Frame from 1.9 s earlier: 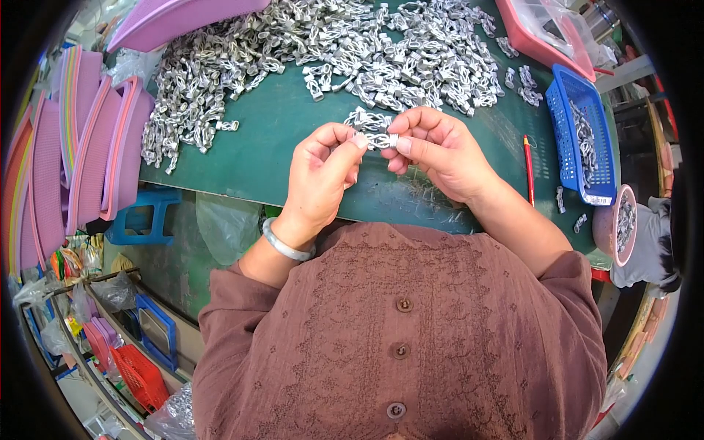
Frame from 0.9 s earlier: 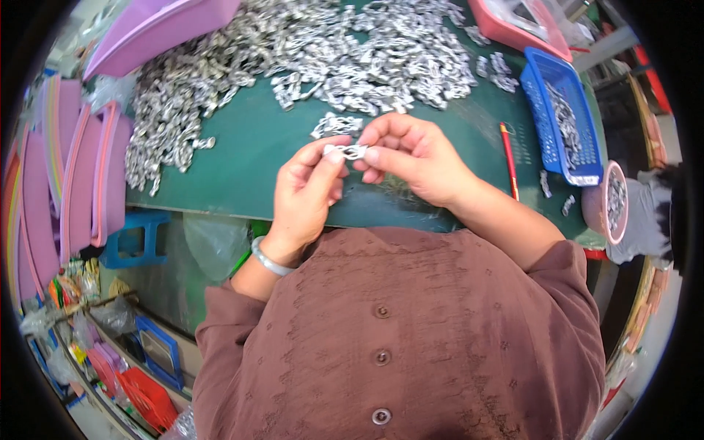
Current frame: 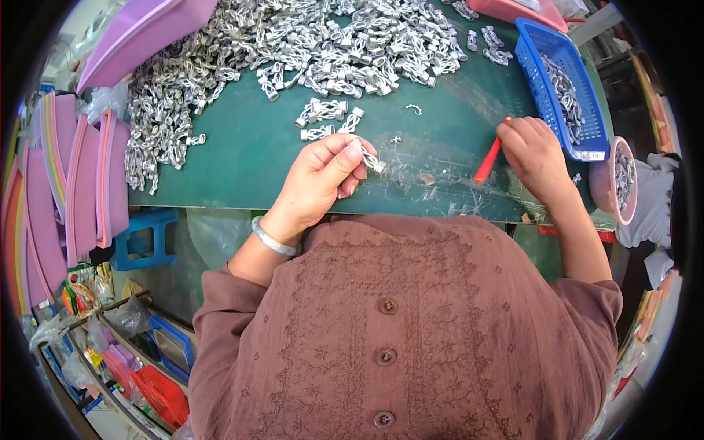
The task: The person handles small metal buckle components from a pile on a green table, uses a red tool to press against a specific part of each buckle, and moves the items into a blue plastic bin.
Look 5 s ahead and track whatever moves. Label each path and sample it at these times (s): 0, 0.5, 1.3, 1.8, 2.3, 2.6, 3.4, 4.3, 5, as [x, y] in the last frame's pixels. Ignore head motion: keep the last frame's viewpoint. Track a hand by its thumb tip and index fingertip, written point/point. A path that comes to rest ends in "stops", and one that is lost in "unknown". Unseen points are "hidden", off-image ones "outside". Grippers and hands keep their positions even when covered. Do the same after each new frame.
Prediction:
red pen-shaped tool with yellow tip: [492, 154] [454, 133] [449, 139] [449, 140] [449, 140] [448, 140] [447, 138] [482, 144] [486, 151]
silver openwork metal buckle: [370, 158] [374, 167] [376, 169] [375, 169] [374, 169] [374, 168] [375, 169] [374, 165] [345, 149]
left hand: [357, 143]/[373, 154] [366, 152]/[377, 159] [370, 155]/[378, 165] [368, 154]/[379, 162] [369, 153]/[378, 161] [368, 154]/[379, 160] [368, 154]/[377, 162] [365, 154]/[376, 158] [330, 134]/[349, 148]
right hand: [506, 141]/[505, 132] [430, 140]/[418, 140] [420, 151]/[412, 149] stops

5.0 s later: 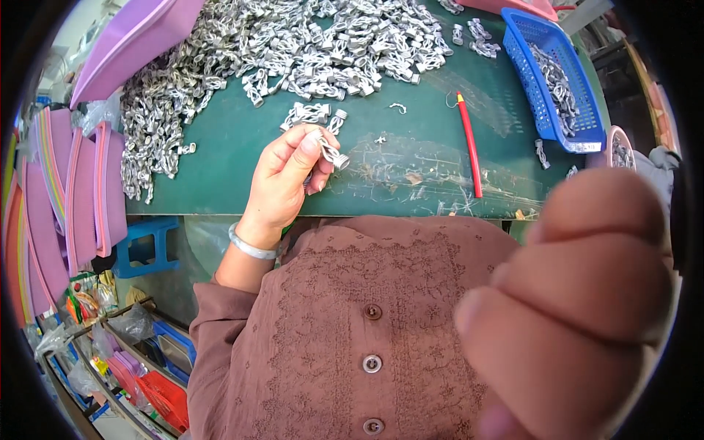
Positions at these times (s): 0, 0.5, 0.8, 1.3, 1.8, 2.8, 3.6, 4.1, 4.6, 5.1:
silver openwork metal buckle: [331, 152] [332, 162] [332, 163] [337, 152] [351, 153] hidden hidden hidden hidden hidden
silver openwork metal buckle: hidden hidden hidden hidden hidden hidden hidden [372, 105] [372, 126] [364, 128]
left hand: [315, 137]/[336, 151] [317, 145]/[335, 156] [318, 146]/[336, 157] [319, 131]/[342, 144] [339, 138]/[356, 146] [325, 128]/[342, 132] [330, 131]/[343, 134] [359, 130]/[358, 108] [375, 135]/[372, 120] [354, 110]/[358, 122]
right hand: [520, 354]/[520, 357] [523, 434]/[524, 435] outside [373, 200]/[373, 175] [364, 183]/[370, 171] [561, 77]/[576, 71] [397, 84]/[396, 73] [387, 114]/[382, 103] [384, 129]/[371, 119] [386, 120]/[370, 111]

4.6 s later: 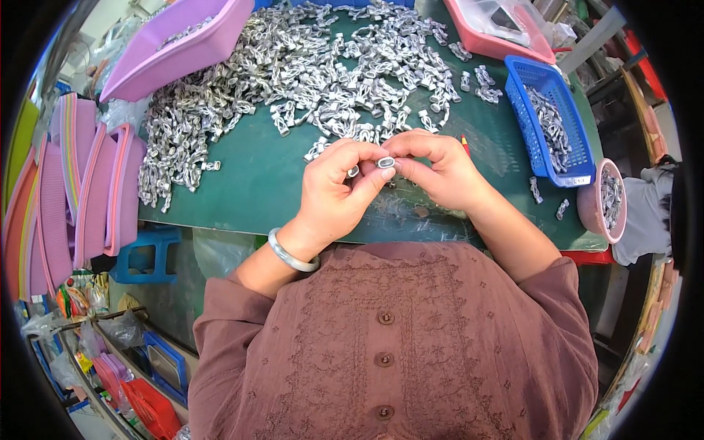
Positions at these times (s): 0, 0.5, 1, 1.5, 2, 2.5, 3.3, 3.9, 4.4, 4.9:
silver openwork metal buckle: [385, 163] [378, 164] [377, 162] [377, 155] [367, 156] hidden hidden hidden hidden hidden
handful of silver metal buckles: [352, 172] hidden hidden hidden [346, 180] [341, 190] [340, 171] [355, 187] stops
silver openwork metal buckle: hidden hidden hidden hidden [386, 172] [384, 169] [382, 151] [386, 168] [377, 167] [375, 160]
left hand: [388, 171]/[385, 158] [370, 148]/[372, 159] [366, 145]/[368, 157] [358, 149]/[376, 137] [344, 142]/[362, 149] [346, 154]/[350, 152] [380, 161]/[371, 151] [399, 178]/[390, 157] [371, 150]/[379, 157] [362, 143]/[368, 140]
right hand: [395, 166]/[384, 156] [397, 158]/[383, 149] [398, 157]/[386, 152] [391, 170]/[392, 143] [391, 169]/[393, 142] [392, 180]/[389, 165] [404, 150]/[387, 147] [389, 166]/[376, 169] [396, 177]/[379, 183] [393, 166]/[378, 171]

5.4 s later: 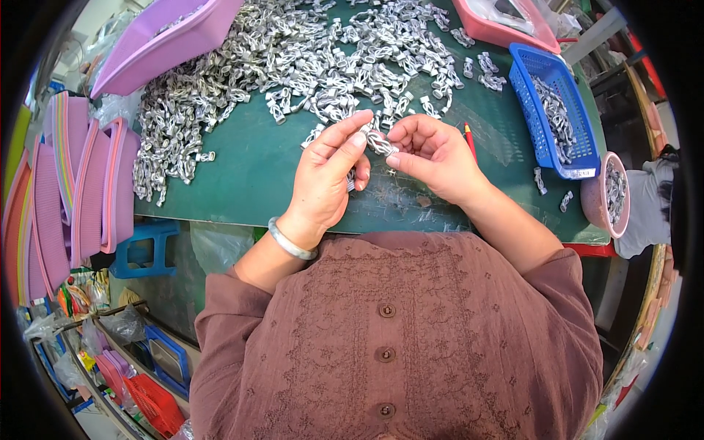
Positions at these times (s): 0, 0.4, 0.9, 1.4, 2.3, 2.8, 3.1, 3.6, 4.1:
handful of silver metal buckles: [351, 179] [336, 165] [345, 177] [347, 182] [350, 179] [351, 177] [354, 176] [344, 168] [352, 180]
silver openwork metal buckle: hidden hidden hidden [380, 120] [373, 143] [375, 145] [376, 140] [359, 150] hidden
left hand: [361, 137]/[370, 116] [330, 128]/[346, 127] [352, 143]/[360, 138] [358, 143]/[366, 145] [367, 135]/[374, 131] [360, 132]/[375, 147] [356, 129]/[379, 127] [334, 129]/[353, 141] [360, 144]/[361, 139]
right hand: [390, 161]/[389, 140] [405, 142]/[404, 128] [393, 142]/[388, 139] [386, 135]/[392, 131] [392, 157]/[386, 132] [396, 146]/[382, 131] [386, 156]/[384, 120] [414, 123]/[410, 113] [415, 134]/[416, 127]

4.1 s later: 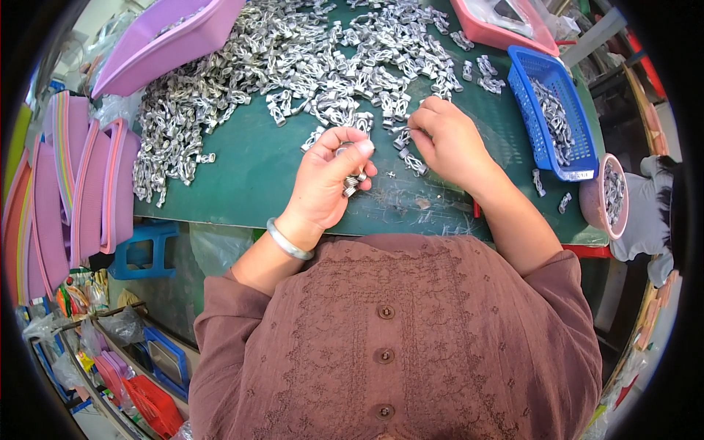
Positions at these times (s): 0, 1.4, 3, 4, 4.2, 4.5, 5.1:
handful of silver metal buckles: [352, 181] [355, 183] [351, 176] [349, 163] [347, 163] [351, 166] [351, 182]
silver openwork metal buckle: hidden hidden [402, 151] [389, 150] [385, 153] [386, 152] [379, 151]
left hand: [360, 146]/[362, 142] [367, 139]/[370, 150] [369, 151]/[371, 148] [378, 161]/[374, 149] [377, 156]/[376, 145] [383, 164]/[378, 143] [366, 140]/[373, 145]
right hand: [415, 136]/[416, 130] [407, 146]/[385, 138] [424, 150]/[426, 146] [404, 160]/[407, 149] [399, 166]/[402, 153] [396, 165]/[399, 153] [400, 175]/[390, 145]

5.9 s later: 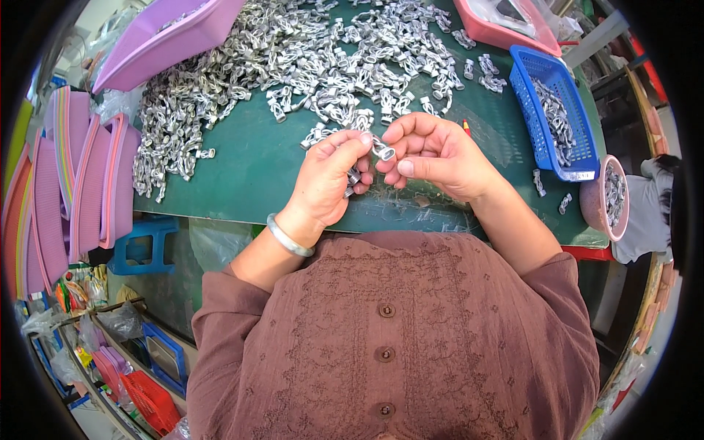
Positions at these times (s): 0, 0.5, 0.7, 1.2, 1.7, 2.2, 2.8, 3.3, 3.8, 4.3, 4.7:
red pen-shaped tool with yellow tip: [468, 130] [468, 130] [468, 130] [468, 130] [468, 130] [474, 183] [477, 191] stops
handful of silver metal buckles: [352, 179] [351, 180] [350, 180] [340, 153] [372, 181] [383, 184] stops
silver openwork metal buckle: [381, 148] [382, 149] [384, 150] [384, 152] [404, 188] [407, 194] stops
left hand: [365, 137]/[370, 146] [365, 137]/[365, 144] [365, 136]/[365, 144] [368, 144]/[369, 144] [395, 182]/[385, 185] stops
right hand: [402, 166]/[387, 140] [402, 165]/[387, 142] [401, 163]/[388, 140] [397, 165]/[390, 145] [474, 170]/[458, 155] [479, 179]/[478, 168] [439, 195]/[440, 189] [432, 201]/[437, 197] [432, 200]/[436, 196] [434, 197]/[438, 195] [437, 196]/[438, 193]

